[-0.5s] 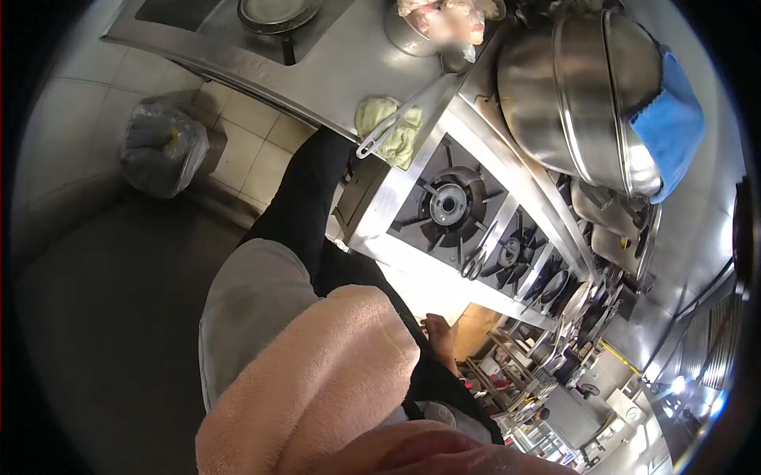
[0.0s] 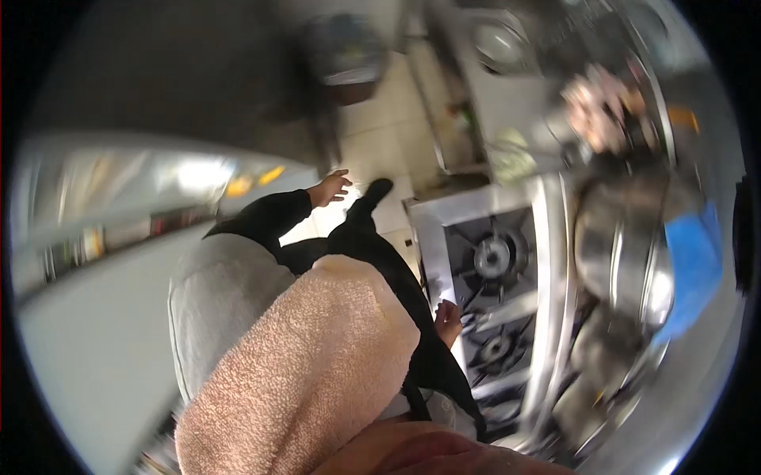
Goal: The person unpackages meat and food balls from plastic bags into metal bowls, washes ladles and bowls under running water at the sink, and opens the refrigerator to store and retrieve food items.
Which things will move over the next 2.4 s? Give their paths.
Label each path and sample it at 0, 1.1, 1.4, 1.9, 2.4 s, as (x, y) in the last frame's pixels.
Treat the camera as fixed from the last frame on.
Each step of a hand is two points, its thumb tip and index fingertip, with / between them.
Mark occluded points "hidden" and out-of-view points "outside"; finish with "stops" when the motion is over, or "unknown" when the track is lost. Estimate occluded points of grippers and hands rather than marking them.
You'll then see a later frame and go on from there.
stainless steel refrigerator door: (101, 338) (110, 295) (114, 193) stops
left hand: (348, 182)/(348, 172) (185, 429)/(192, 414) (184, 394)/(179, 382) (146, 355)/(146, 348) (112, 323)/(116, 317)
right hand: (444, 306)/(445, 303) (309, 341)/(309, 337) (321, 319)/(326, 319) (212, 259)/(215, 256) (142, 271)/(143, 268)

